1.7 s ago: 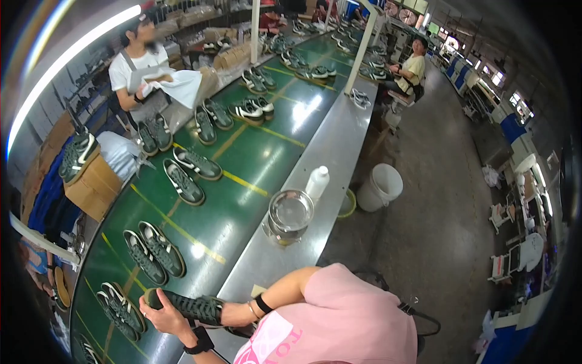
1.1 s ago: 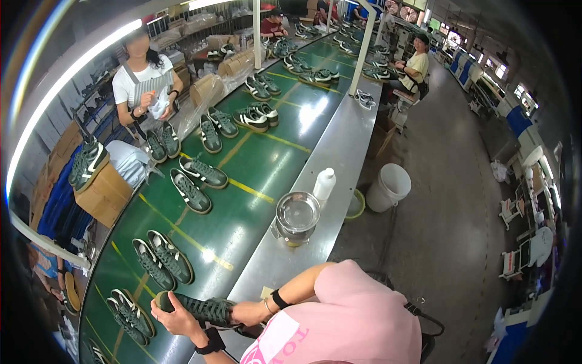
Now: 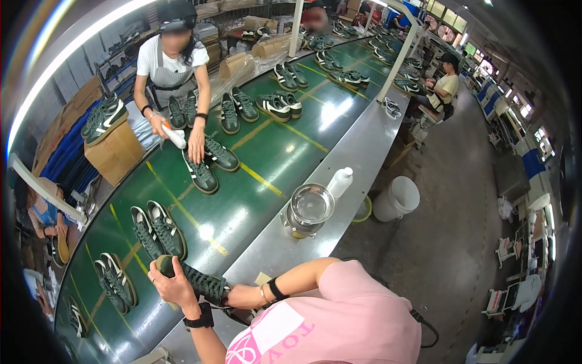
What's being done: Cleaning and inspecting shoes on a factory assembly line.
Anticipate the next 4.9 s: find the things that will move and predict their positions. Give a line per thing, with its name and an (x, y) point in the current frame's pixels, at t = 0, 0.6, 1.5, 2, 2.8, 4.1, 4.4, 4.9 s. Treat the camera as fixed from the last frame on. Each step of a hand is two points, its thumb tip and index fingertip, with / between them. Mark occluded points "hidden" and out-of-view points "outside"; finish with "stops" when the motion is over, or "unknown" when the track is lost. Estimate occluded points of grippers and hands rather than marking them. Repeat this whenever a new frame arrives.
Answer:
green sneaker with white stripes: (196, 280) (199, 285) (211, 264) (193, 294) (225, 304) (184, 302) (181, 307) (133, 289)
green sneaker with white stripes: hidden hidden (204, 318) (204, 318) (204, 318) (141, 292) (140, 291) (122, 266)
small white cloth: hidden hidden hidden (248, 300) (251, 276) (247, 284) (239, 287) (239, 281)
left hand: (173, 259)/(154, 261) (172, 261)/(153, 265) (181, 250)/(161, 256) (152, 284)/(144, 287) (245, 312)/(222, 310) (152, 298)/(141, 297) (146, 299)/(136, 299) (124, 283)/(109, 280)
right hand: (230, 304)/(227, 301) (239, 306)/(236, 305) (243, 297)/(235, 296) (258, 294)/(247, 298) (258, 274)/(250, 274) (252, 283)/(246, 281) (243, 286)/(237, 285) (244, 281)/(238, 278)

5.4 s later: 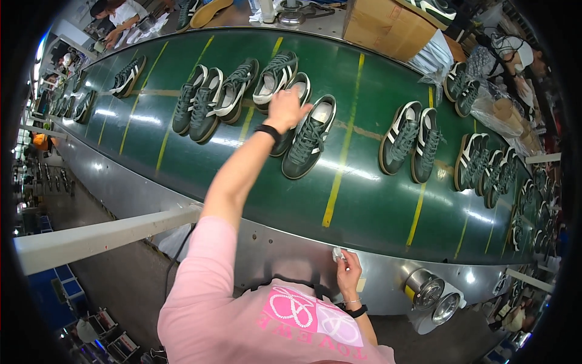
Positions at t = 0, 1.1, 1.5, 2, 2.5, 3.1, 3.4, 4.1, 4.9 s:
green sneaker with white stripes: (236, 89) (236, 89) (236, 89) (236, 89) (236, 89) (242, 75) (244, 82) (238, 84) (234, 91)
green sneaker with white stripes: (291, 114) (305, 248) (323, 255) stops
green sneaker with white stripes: (309, 136) (274, 241) (296, 247) stops
small white cloth: (337, 254) (444, 286) (456, 305) (454, 313) (459, 309) (462, 304) hidden hidden (465, 287)
left hand: (308, 105)/(294, 88) (294, 278)/(297, 277) (295, 161)/(297, 153) (284, 76)/(281, 66) (266, 86)/(262, 74) (239, 85)/(236, 70) (237, 83)/(236, 79) (242, 102)/(231, 98) (346, 254)/(346, 248)
right hand: (339, 259)/(341, 251) (442, 291)/(449, 285) (456, 309)/(463, 304) (449, 314)/(455, 310) (455, 311)/(460, 309) (462, 305)/(463, 305) (458, 310)/(463, 308) (466, 305)/(470, 303) (462, 292)/(468, 288)

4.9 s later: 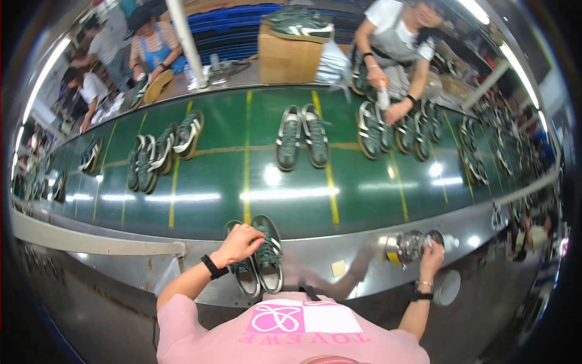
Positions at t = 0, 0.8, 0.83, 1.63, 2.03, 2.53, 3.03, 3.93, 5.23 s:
green sneaker with white stripes: (267, 254) (278, 258) (278, 259) (302, 226) (322, 238) (318, 235) (330, 234) (339, 273) (339, 273)
green sneaker with white stripes: (242, 262) (242, 262) (242, 262) (242, 262) (242, 262) (242, 262) (242, 262) (255, 254) (306, 213)
small white cloth: (427, 242) (432, 242) (433, 240) (311, 255) hidden hidden hidden (349, 237) (345, 245)
left hand: (261, 238)/(261, 234) (282, 222)/(274, 218) (285, 223)/(278, 219) (293, 198)/(278, 195) (332, 219)/(319, 212) (324, 214)/(312, 208) (331, 211)/(322, 203) (287, 224)/(284, 214) (304, 185)/(283, 179)
right hand: (427, 248)/(431, 242) (431, 246)/(433, 239) (432, 245)/(434, 238) (318, 256)/(313, 252) (325, 268)/(320, 264) (317, 266)/(315, 264) (312, 256)/(309, 252) (354, 242)/(349, 235) (351, 247)/(345, 240)

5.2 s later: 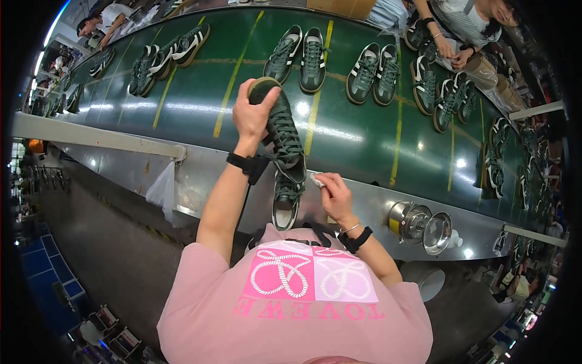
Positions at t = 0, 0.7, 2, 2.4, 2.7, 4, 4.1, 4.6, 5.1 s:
green sneaker with white stripes: (286, 198) (286, 198) (286, 198) (286, 198) (286, 198) (321, 200) (322, 201) (333, 207) (334, 205)
green sneaker with white stripes: (282, 130) (302, 150) (319, 161) (328, 169) (296, 140) (272, 185) (276, 186) stops
small white cloth: (316, 180) hidden hidden hidden (356, 200) (464, 244) stops
left hand: (278, 90)/(259, 82) (326, 114)/(300, 95) (348, 122)/(323, 100) (360, 126)/(339, 103) (294, 90)/(283, 82) (258, 204)/(266, 191) (261, 203)/(266, 189) (268, 208)/(261, 203) (277, 226)/(271, 208)
right hand: (323, 185)/(317, 174) (311, 179)/(309, 175) (318, 186)/(317, 181) (322, 187)/(322, 183) (363, 204)/(358, 197) (302, 212)/(309, 187) (305, 209)/(311, 186) (316, 208)/(319, 202) (314, 209)/(316, 199)

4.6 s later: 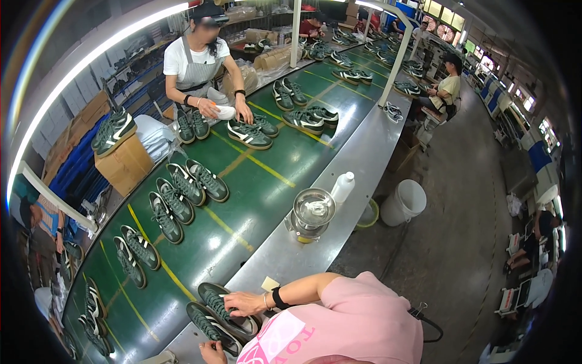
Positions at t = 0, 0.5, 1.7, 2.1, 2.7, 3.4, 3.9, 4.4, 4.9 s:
green sneaker with white stripes: (227, 308) (230, 306) (233, 301) (238, 298) (227, 294) (235, 292) (228, 288) stops
green sneaker with white stripes: (213, 328) (216, 324) (222, 317) (227, 315) (222, 312) (228, 307) stops
left hand: (221, 342)/(216, 343) (244, 342)/(229, 338) (250, 331)/(244, 330) (244, 329)/(225, 330) (215, 327)/(216, 322) (224, 314)/(234, 321) (229, 312)/(230, 318) (234, 312)/(229, 316) (244, 314)/(223, 315)
right hand: (232, 315)/(230, 310) (234, 316)/(227, 311) (260, 314)/(257, 314) (261, 295)/(249, 290) (240, 285)/(236, 283) (258, 282)/(251, 281) (224, 308)/(216, 301) (230, 305)/(219, 305) (239, 301)/(223, 301)

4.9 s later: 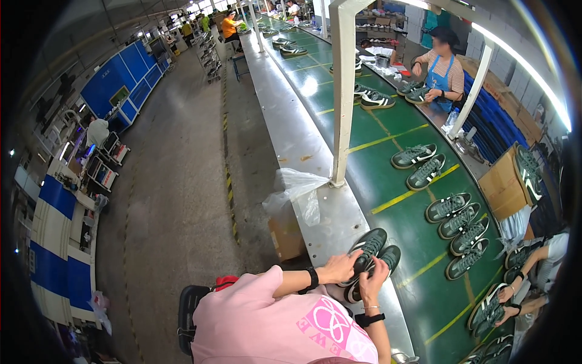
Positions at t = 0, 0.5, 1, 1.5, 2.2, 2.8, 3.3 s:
green sneaker with white stripes: (382, 268) (376, 271) (399, 172) (402, 132) stops
green sneaker with white stripes: (364, 253) (364, 251) (385, 152) (388, 123) stops
green sneaker with white stripes: (414, 156) (414, 156) (414, 156) (414, 156) (413, 171) (367, 252) (373, 259)
green sneaker with white stripes: (426, 172) (426, 172) (426, 172) (426, 172) (429, 188) (354, 239) (354, 245)
left hand: (351, 270)/(359, 250) (361, 272)/(377, 255) (386, 169)/(395, 153) (424, 156)/(425, 140) (421, 187)/(429, 181) (349, 246)/(351, 249) (396, 171)/(402, 164)
right hand: (367, 273)/(374, 258) (386, 290)/(385, 286) (381, 287)/(368, 291) (380, 294)/(366, 300) (382, 298)/(368, 304) (384, 298)/(372, 301) (382, 304)/(369, 308)

